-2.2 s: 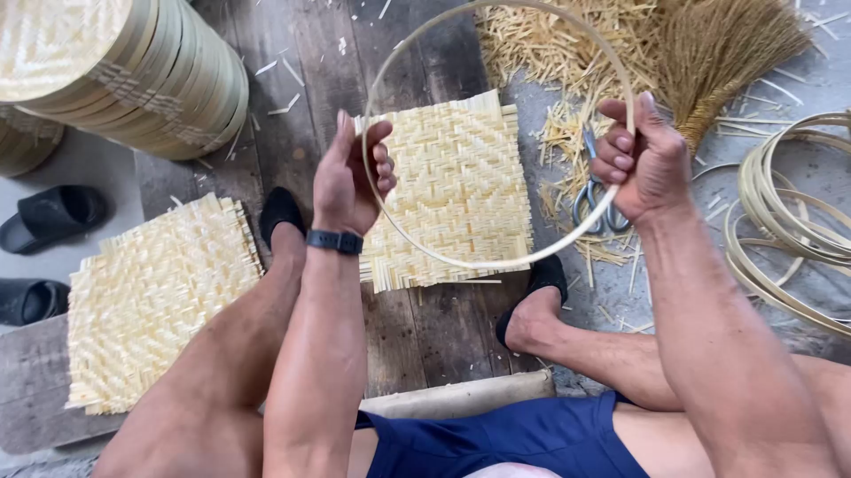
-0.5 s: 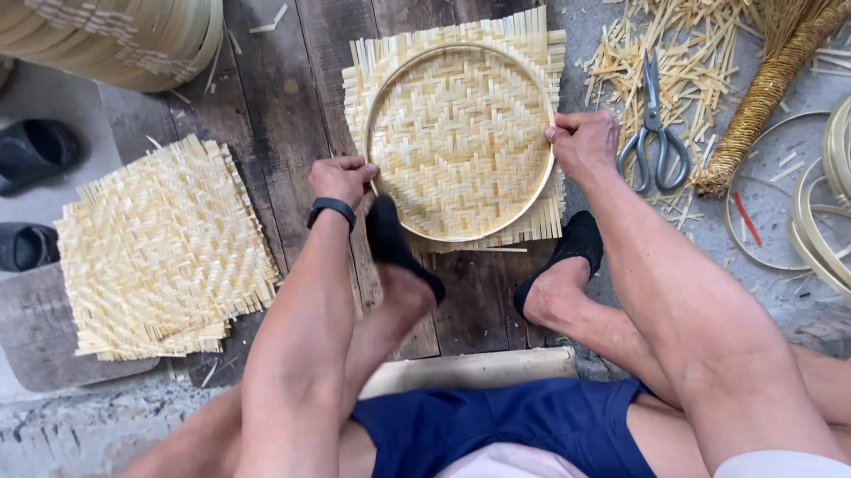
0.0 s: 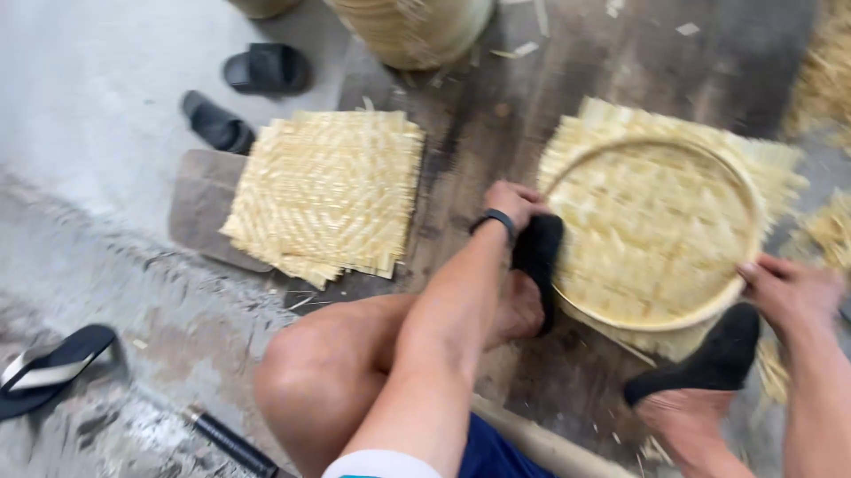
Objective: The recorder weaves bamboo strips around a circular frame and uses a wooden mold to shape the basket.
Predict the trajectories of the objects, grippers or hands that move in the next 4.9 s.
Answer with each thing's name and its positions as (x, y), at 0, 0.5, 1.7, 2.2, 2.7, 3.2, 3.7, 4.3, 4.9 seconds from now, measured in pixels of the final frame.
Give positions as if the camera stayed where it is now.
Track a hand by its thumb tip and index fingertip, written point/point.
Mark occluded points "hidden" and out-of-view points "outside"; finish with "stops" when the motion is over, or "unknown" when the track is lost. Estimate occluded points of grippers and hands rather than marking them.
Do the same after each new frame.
thin bamboo hoop: (652, 232) (678, 247) (641, 246) (625, 243) (601, 206) (593, 239) (675, 242) (641, 272) (644, 258)
woven bamboo mat: (661, 226) (661, 226) (665, 233) (633, 239) (603, 203) (595, 237) (680, 231) (643, 270) (649, 258)
round wooden mold: hidden hidden hidden hidden hidden hidden (684, 239) (650, 271) (652, 256)
large gray metal scissors: outside outside outside outside outside outside outside (783, 313) (747, 284)
left hand: (548, 213)/(536, 202) (661, 162)/(655, 137) (685, 144)/(650, 164) (595, 152)/(577, 176) (507, 139)/(497, 148) (510, 172)/(520, 184) (547, 154)/(583, 172) (705, 291)/(664, 225) (660, 303)/(710, 245)
right hand: (747, 265)/(750, 260) (643, 286)/(681, 250) (753, 162)/(731, 189) (735, 183)/(709, 222) outside (720, 259)/(706, 257) (850, 273)/(789, 261) (752, 355)/(784, 354) (744, 308)/(784, 304)

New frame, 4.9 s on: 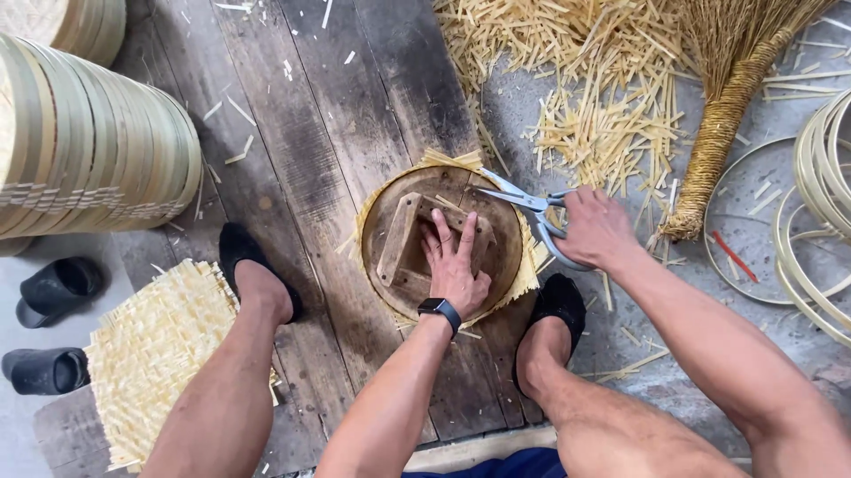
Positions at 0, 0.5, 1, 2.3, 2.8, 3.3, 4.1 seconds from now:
thin bamboo hoop: (443, 247) (450, 263) (444, 263) (447, 257) stops
woven bamboo mat: (447, 244) (457, 262) (446, 269) (443, 261) (436, 258) (433, 251) (437, 250)
round wooden mold: (443, 246) (450, 261) (444, 261) (448, 257) stops
large gray metal scissors: (537, 208) (529, 211) (534, 211) (520, 202) (518, 202) (517, 200) (530, 205)
left hand: (479, 274)/(472, 211) (474, 302)/(482, 239) (453, 312)/(481, 267) (458, 318)/(466, 248) (433, 315)/(463, 259) (485, 281)/(454, 214) (455, 304)/(484, 242)
right hand: (546, 231)/(576, 204) (546, 218)/(567, 212) (551, 223)/(570, 212) (548, 212)/(566, 201) (540, 211)/(563, 207) (536, 218)/(562, 200) (549, 213)/(570, 199)

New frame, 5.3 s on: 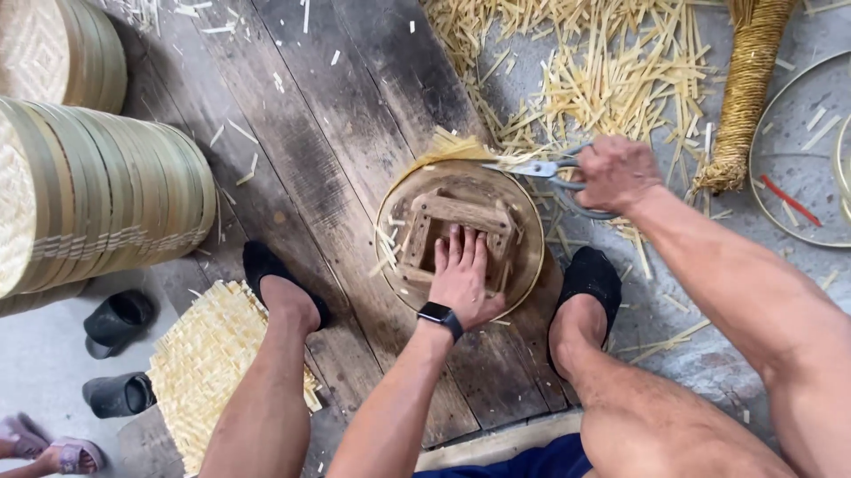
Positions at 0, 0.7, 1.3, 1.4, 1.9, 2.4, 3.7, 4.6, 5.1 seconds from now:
thin bamboo hoop: (460, 240) (461, 235) (461, 241) (461, 250) (466, 250) (465, 249) (457, 263) (449, 227) (408, 231)
woven bamboo mat: (459, 232) (463, 233) hidden hidden hidden hidden hidden hidden (413, 220)
round wooden mold: (460, 240) (461, 237) (461, 242) (461, 251) (466, 251) (465, 251) (456, 266) (448, 230) (417, 229)
large gray metal scissors: (548, 171) (546, 167) (519, 164) (536, 174) (517, 167) (604, 133) (603, 149) stops
left hand: (502, 294)/(476, 232) (463, 302)/(483, 245) (445, 303)/(479, 269) (437, 304)/(476, 276) (443, 307)/(478, 283) (464, 203)/(462, 195) (386, 235)/(382, 235) (438, 308)/(436, 314) (382, 283)/(366, 280)
right hand: (579, 174)/(599, 166) (559, 177)/(592, 158) (546, 180)/(576, 154) (576, 181)/(591, 169) (544, 182)/(561, 154) (595, 183)/(622, 155) (543, 263)/(553, 247) (538, 255)/(545, 250) (454, 222)/(438, 211)

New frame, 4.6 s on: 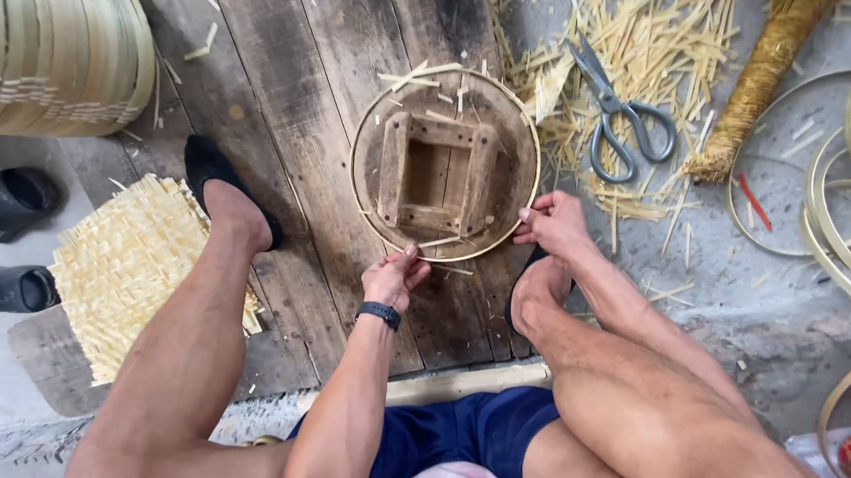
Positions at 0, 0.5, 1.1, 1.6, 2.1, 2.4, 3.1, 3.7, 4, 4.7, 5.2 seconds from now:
thin bamboo hoop: (445, 165) (436, 135) (399, 82) (386, 128) (443, 143) (437, 100) outside hidden hidden hidden hidden
woven bamboo mat: hidden (426, 137) (399, 88) (384, 131) (443, 146) (447, 104) outside hidden hidden hidden hidden
round wooden mold: (444, 167) (442, 139) (584, 201) (493, 182) (446, 183) (417, 184) stops
woven bamboo mat: (137, 272) (137, 272) (137, 272) (137, 272) (137, 272) (137, 272) (137, 272) (137, 272) (153, 282) (162, 276) outside
left hand: (411, 251)/(406, 257) (374, 204)/(355, 198) (295, 128)/(305, 115) (247, 92)/(282, 108) (477, 176)/(456, 130) (441, 233)/(466, 197) outside (100, 150)/outside (262, 256)/(211, 262) (266, 277)/(241, 282) outside
right hand: (524, 213)/(531, 211) (483, 140)/(459, 130) (651, 196)/(602, 177) (563, 182)/(519, 187) (550, 218)/(549, 222) (554, 215)/(548, 215) (561, 216)/(559, 215) (576, 214)/(573, 216) (577, 208)/(579, 213) (579, 204)/(580, 210) (576, 192)/(577, 197)

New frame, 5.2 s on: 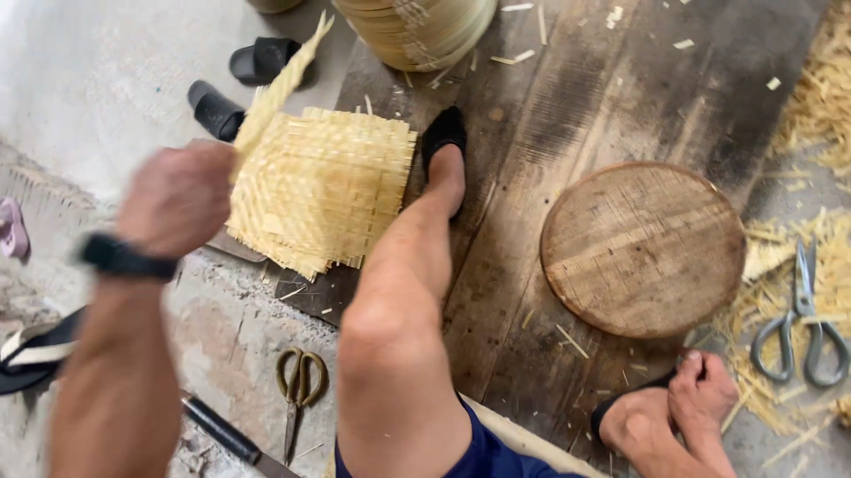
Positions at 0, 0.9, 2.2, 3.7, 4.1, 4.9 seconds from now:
woven bamboo mat: (279, 96) (632, 261) (607, 244) (630, 255) stops
thin bamboo hoop: hidden hidden hidden outside outside (832, 248)
left hand: (223, 167)/(234, 171) (542, 228)/(518, 209) (537, 228)/(527, 214) (756, 240)/(813, 273) (627, 196)/(623, 238) (569, 171)/(573, 222)
right hand: (692, 353)/(686, 356) (709, 316)/(715, 307) (679, 325)/(715, 292) outside outside outside

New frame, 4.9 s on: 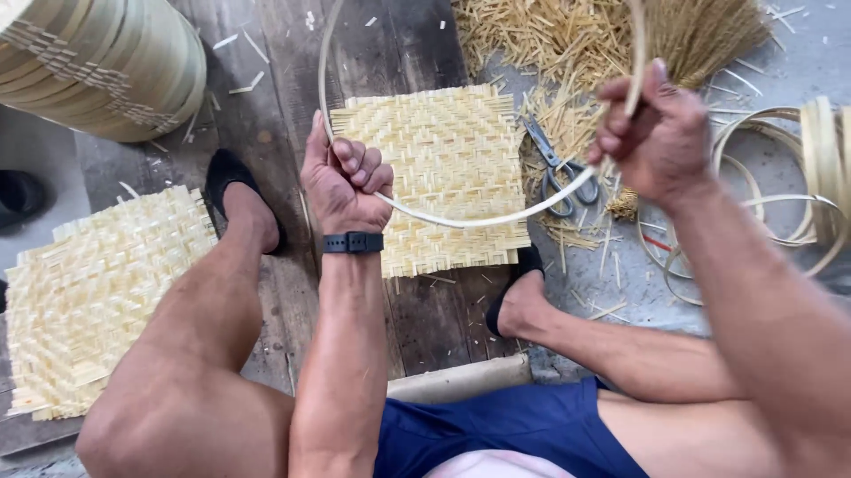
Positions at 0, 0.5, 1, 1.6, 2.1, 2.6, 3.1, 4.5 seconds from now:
woven bamboo mat: (432, 179) (432, 179) (432, 179) (432, 179) (432, 179) (432, 179) (428, 148) (432, 177)
thin bamboo hoop: (481, 73) (449, 87) (426, 164) (425, 173) (425, 187) (429, 181) (436, 168) (433, 185)
left hand: (309, 118)/(337, 155) (323, 164)/(350, 192) (343, 183)/(330, 168) (344, 201)/(339, 187) (350, 205)/(344, 195) (352, 203)/(345, 198) (422, 104)/(422, 105) (409, 99)/(396, 115)
right hand: (660, 55)/(610, 99) (586, 116)/(571, 120) (507, 156)/(512, 136) (498, 166)/(503, 157) (498, 176)/(505, 166) (502, 174)/(507, 164) (404, 246)/(407, 199) (476, 122)/(473, 155)

